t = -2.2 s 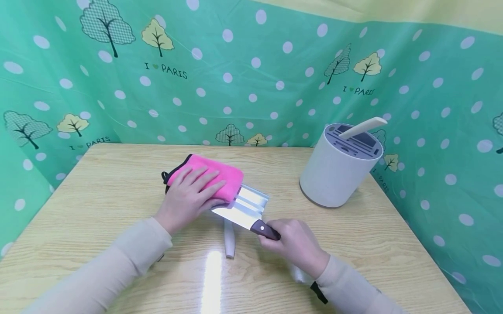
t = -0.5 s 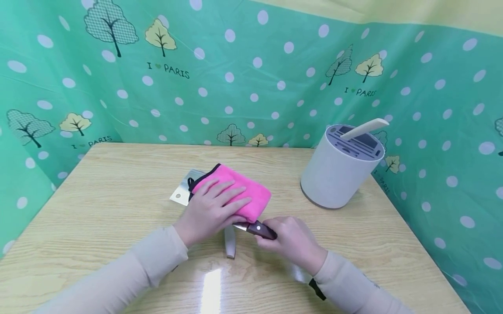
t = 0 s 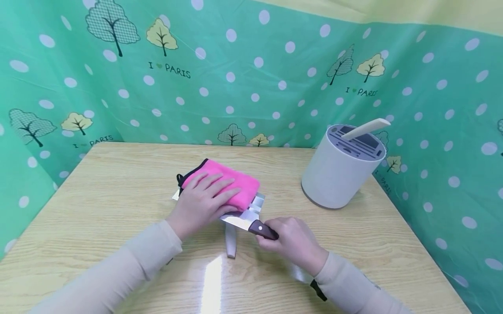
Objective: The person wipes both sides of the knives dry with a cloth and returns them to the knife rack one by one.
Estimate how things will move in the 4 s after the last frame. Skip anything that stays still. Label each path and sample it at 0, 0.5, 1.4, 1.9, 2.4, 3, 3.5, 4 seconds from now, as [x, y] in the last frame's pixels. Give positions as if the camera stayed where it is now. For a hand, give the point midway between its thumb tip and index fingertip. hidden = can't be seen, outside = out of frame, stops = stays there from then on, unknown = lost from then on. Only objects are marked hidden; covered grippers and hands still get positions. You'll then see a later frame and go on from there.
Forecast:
pink cloth with black trim: [220, 186] [212, 182] [201, 179] [202, 179] [207, 181] [224, 189] [234, 195] [235, 195]
left hand: [234, 199] [228, 194] [214, 188] [214, 191] [221, 195] [240, 205] [247, 213] [248, 216]

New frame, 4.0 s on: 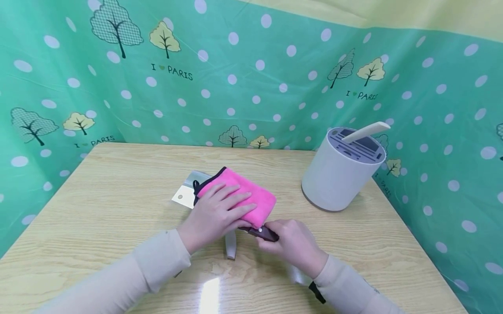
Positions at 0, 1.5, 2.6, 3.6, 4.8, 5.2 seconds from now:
steel cleaver with dark brown handle: [229, 208] [239, 207] [245, 200] [246, 198] [244, 194] [237, 196]
pink cloth with black trim: [236, 196] [214, 191] [203, 187] [204, 177] [195, 191] [198, 194]
left hand: [249, 218] [226, 208] [208, 199] [193, 181] [176, 172] [177, 169]
right hand: [262, 241] [270, 242] [277, 242] [279, 239] [276, 238] [269, 241]

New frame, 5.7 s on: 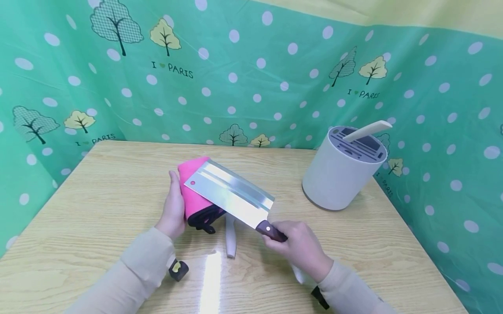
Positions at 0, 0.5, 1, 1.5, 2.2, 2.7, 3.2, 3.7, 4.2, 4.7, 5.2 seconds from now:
steel cleaver with dark brown handle: [235, 196] [236, 197] [234, 196] [233, 194] [228, 190] [228, 188] [226, 187] [223, 186] [220, 186] [218, 186] [214, 186]
pink cloth with black trim: [200, 194] [201, 196] [201, 197] [204, 200] [215, 207] [221, 208] [223, 209] [224, 210] [227, 212] [230, 212] [230, 215]
left hand: [181, 169] [184, 173] [185, 171] [187, 173] [203, 184] [217, 202] [217, 209] [218, 213] [222, 216] [223, 219] [225, 222]
right hand: [269, 242] [268, 244] [267, 244] [266, 242] [259, 237] [258, 235] [255, 234] [249, 232] [246, 232] stops

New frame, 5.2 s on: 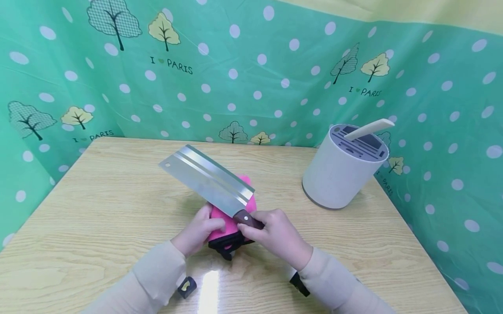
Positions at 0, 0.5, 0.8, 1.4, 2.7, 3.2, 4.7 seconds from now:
steel cleaver with dark brown handle: [214, 184] [214, 185] [215, 185] [219, 188] [226, 193] [229, 194] [234, 196]
pink cloth with black trim: [230, 214] [231, 213] [229, 212] [226, 211] [217, 209] [208, 204] [196, 197]
left hand: [224, 221] [226, 223] [223, 223] [219, 220] [207, 210] [200, 202] [187, 194]
right hand: [243, 233] [246, 233] [247, 232] [247, 231] [255, 237] [260, 238] [266, 237]

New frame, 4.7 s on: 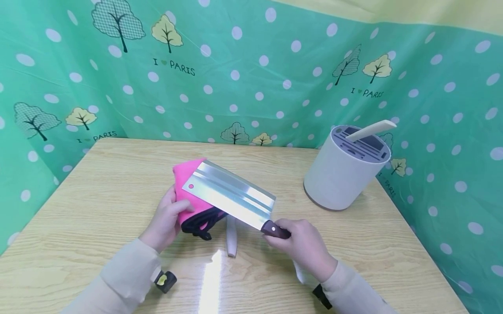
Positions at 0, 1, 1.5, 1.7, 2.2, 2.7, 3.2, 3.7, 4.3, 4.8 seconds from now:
steel cleaver with dark brown handle: [236, 197] [229, 191] [225, 190] [224, 189] [222, 189] [221, 188] [223, 183] [233, 173] [235, 172] [240, 161]
pink cloth with black trim: [198, 197] [208, 204] [214, 208] [216, 209] [218, 210] [221, 210] [222, 208] [223, 201] [222, 196] [232, 186]
left hand: [189, 194] [200, 202] [205, 209] [208, 209] [210, 209] [213, 217] [214, 208] [213, 202] [213, 197] [226, 195]
right hand: [267, 238] [260, 232] [255, 232] [253, 232] [252, 236] [248, 234] [247, 223] [247, 218] [242, 208] [241, 199]

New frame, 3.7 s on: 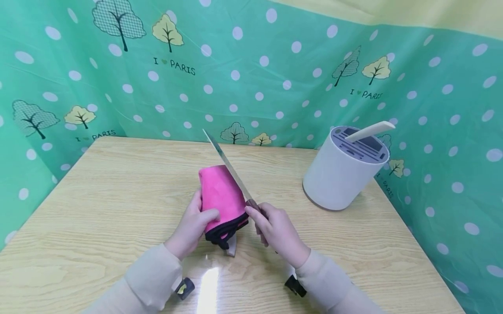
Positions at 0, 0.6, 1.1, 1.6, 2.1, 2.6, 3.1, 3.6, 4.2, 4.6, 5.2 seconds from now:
steel cleaver with dark brown handle: [233, 173] [235, 171] [240, 161] [240, 158] [244, 159] [251, 160] [256, 157] [257, 156] [247, 158] stops
pink cloth with black trim: [222, 201] [222, 196] [232, 185] [234, 187] [241, 195] [248, 204] [252, 212] [251, 209] [243, 198] [239, 191] [244, 198]
left hand: [212, 202] [213, 196] [226, 195] [229, 199] [233, 206] [241, 216] [245, 223] [243, 220] [236, 208] [232, 201] [237, 209]
right hand: [247, 218] [242, 208] [240, 199] [239, 197] [247, 196] [252, 189] [256, 184] [256, 184] [251, 196] [248, 197] [252, 197]

